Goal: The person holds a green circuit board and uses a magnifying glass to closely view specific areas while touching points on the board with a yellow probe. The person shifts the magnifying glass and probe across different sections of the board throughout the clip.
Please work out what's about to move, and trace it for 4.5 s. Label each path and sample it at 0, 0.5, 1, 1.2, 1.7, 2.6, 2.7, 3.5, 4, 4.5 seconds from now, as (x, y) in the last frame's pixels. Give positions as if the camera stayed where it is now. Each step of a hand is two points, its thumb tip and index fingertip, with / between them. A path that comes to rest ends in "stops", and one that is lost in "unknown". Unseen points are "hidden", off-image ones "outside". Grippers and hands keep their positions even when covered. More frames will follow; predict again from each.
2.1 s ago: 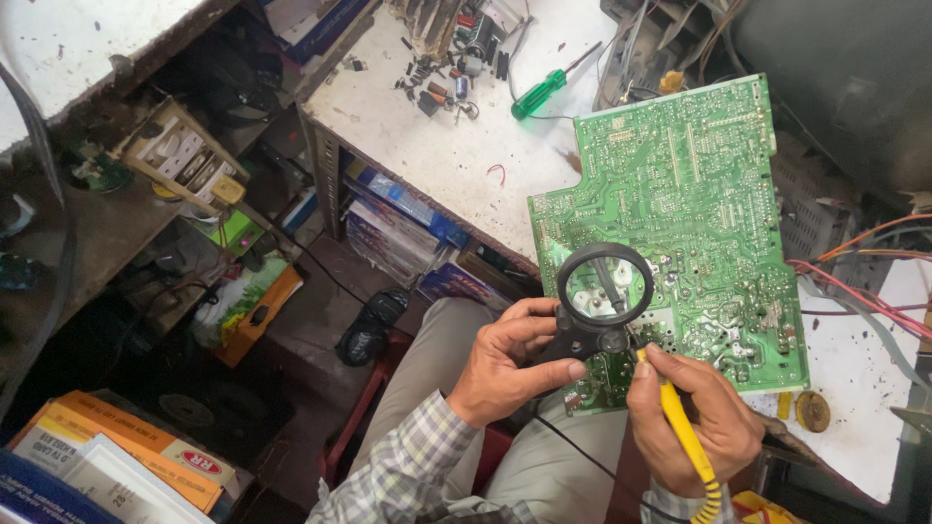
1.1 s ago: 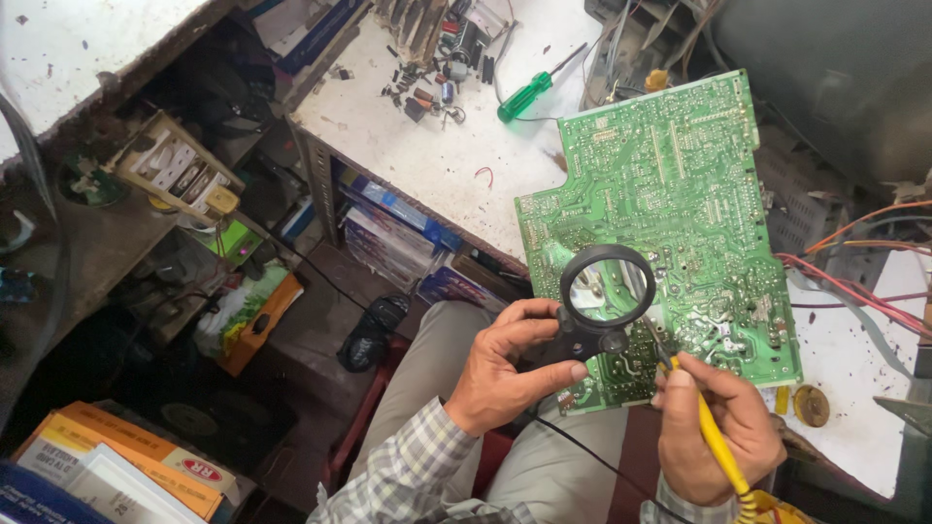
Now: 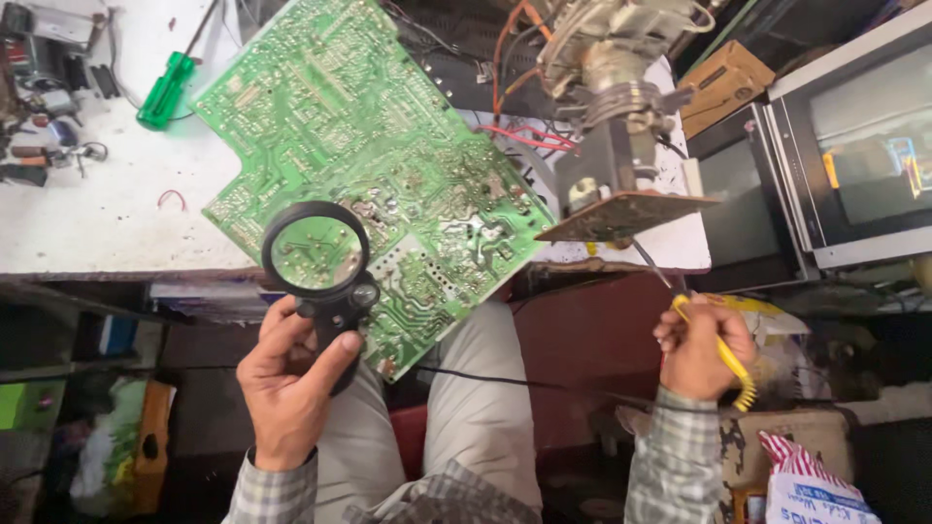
black magnifying glass: (322, 272) (346, 261) (334, 253) stops
yellow soldering iron probe: (698, 323) (698, 303) (532, 292) (486, 285) (455, 275) (451, 277) stops
right hand: (699, 297)/(692, 305) (683, 269)/(678, 274) (516, 282)/(509, 277) (459, 268)/(460, 262) (421, 253)/(423, 244) (414, 252)/(419, 243) stops

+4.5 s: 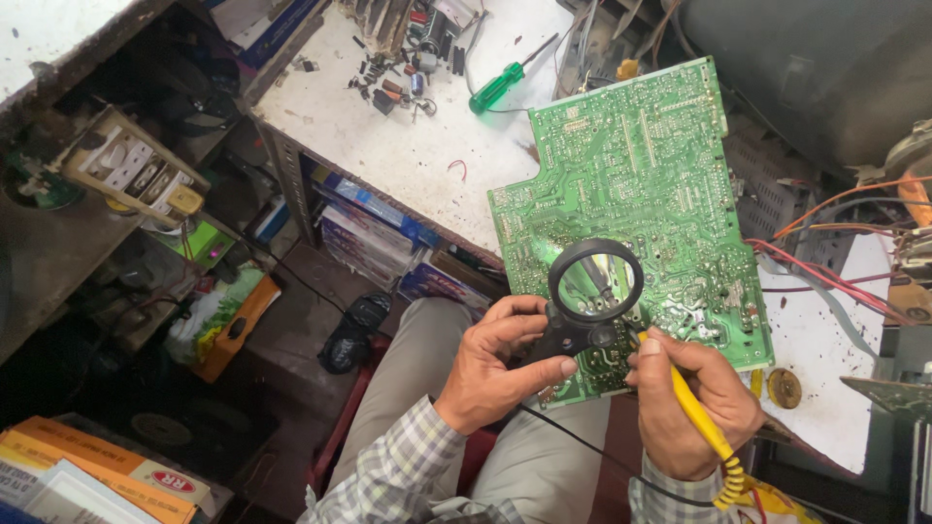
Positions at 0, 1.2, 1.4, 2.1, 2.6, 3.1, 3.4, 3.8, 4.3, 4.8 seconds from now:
yellow soldering iron probe: (679, 384) (680, 385) (675, 386) (666, 393) (675, 393) (661, 397) (662, 398) (662, 398) (662, 396) (676, 393)
right hand: (655, 345)/(658, 336) (657, 346)/(658, 337) (650, 346)/(654, 335) (640, 354)/(649, 339) (652, 355)/(657, 341) (635, 356)/(644, 340) (637, 357)/(648, 341) (637, 356)/(647, 339) (636, 354)/(645, 338) (652, 356)/(655, 343)

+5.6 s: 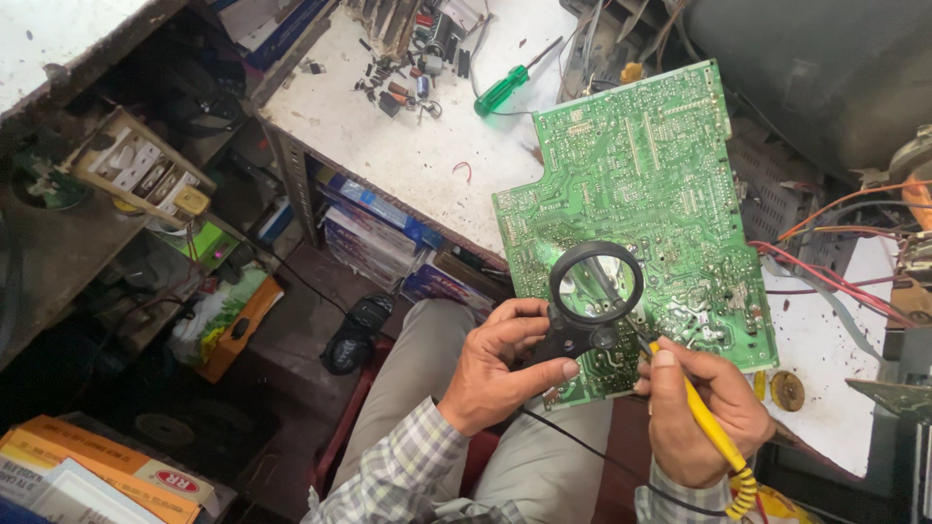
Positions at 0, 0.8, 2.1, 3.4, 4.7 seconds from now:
yellow soldering iron probe: (690, 397) (657, 396) (660, 397) (657, 399) (671, 399)
right hand: (666, 355)/(669, 345) (628, 358)/(640, 337) (631, 356)/(642, 337) (632, 359)/(646, 338) (644, 359)/(656, 343)

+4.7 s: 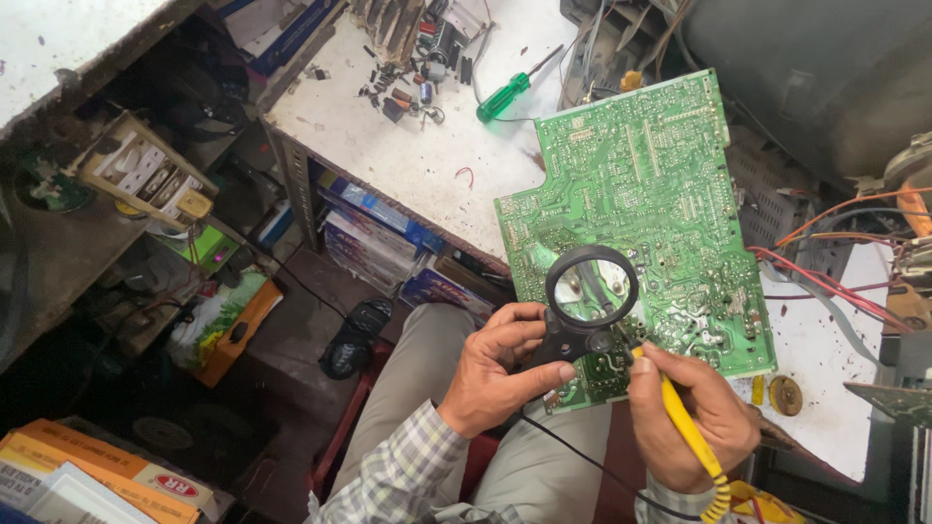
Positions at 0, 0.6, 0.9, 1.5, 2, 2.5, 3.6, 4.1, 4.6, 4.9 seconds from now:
yellow soldering iron probe: (671, 400) (676, 397) (677, 395) (682, 398) (679, 396) (675, 394) (692, 411) (681, 390) stops
right hand: (645, 361)/(657, 345) (653, 359)/(659, 346) (655, 356)/(659, 344) (659, 357)/(664, 348) (654, 355)/(660, 343) (650, 356)/(656, 341) (673, 370)/(669, 364) (662, 346)/(653, 346) (669, 341)/(657, 348) (670, 340)/(659, 348)

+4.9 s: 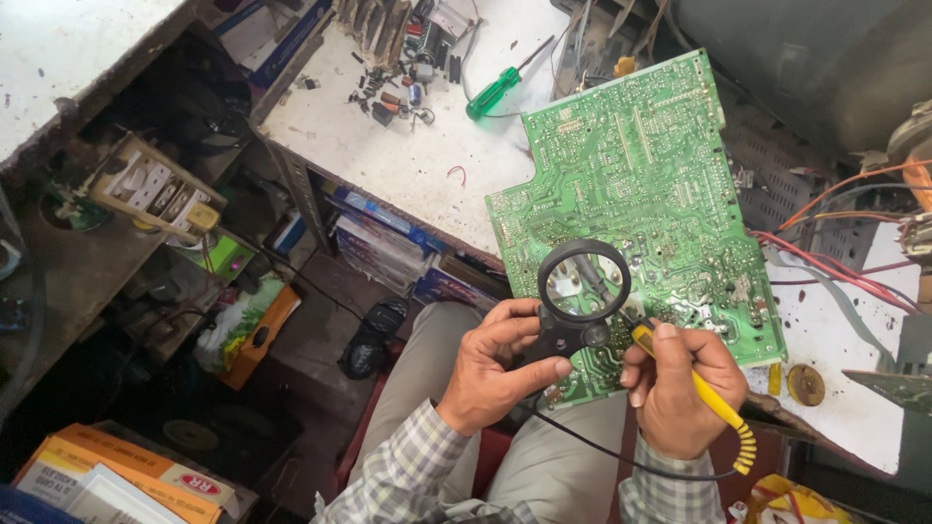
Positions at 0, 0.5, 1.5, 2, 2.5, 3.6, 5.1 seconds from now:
yellow soldering iron probe: (687, 374) (689, 378) (694, 377) (703, 380) (734, 406) (682, 382) (717, 402)
right hand: (669, 329)/(658, 337) (672, 332)/(660, 340) (675, 331)/(665, 338) (684, 336)/(674, 341) (724, 360)/(714, 365) (665, 338)/(655, 343) (703, 355)/(695, 359)

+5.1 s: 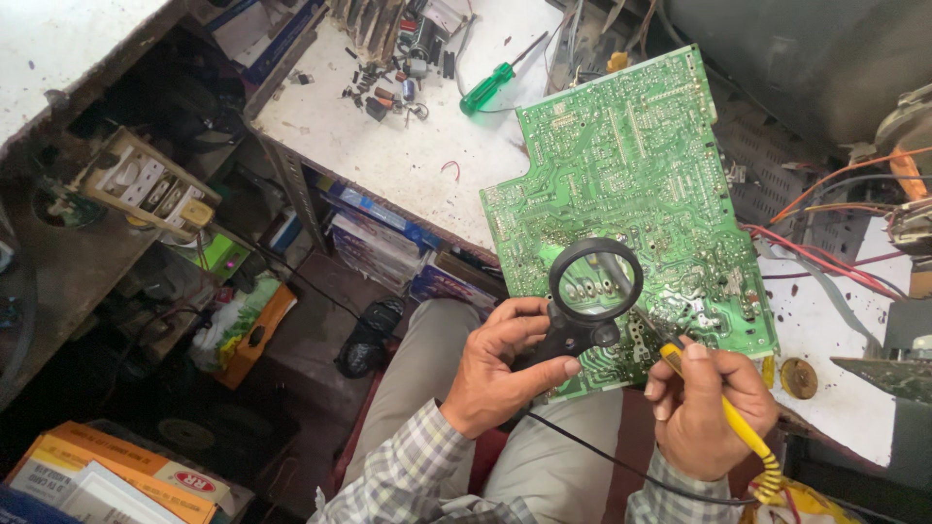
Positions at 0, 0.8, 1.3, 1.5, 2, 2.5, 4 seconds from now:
black magnifying glass: (588, 298) (591, 301) (571, 299) (564, 301) (590, 306) stops
yellow soldering iron probe: (711, 394) (708, 395) outside outside (893, 513) (746, 413) (715, 358)
right hand: (697, 349)/(689, 352) (691, 352)/(681, 361) outside (892, 500)/(874, 510) (892, 496)/(877, 502) (714, 379)/(712, 365) (676, 326)/(679, 312)

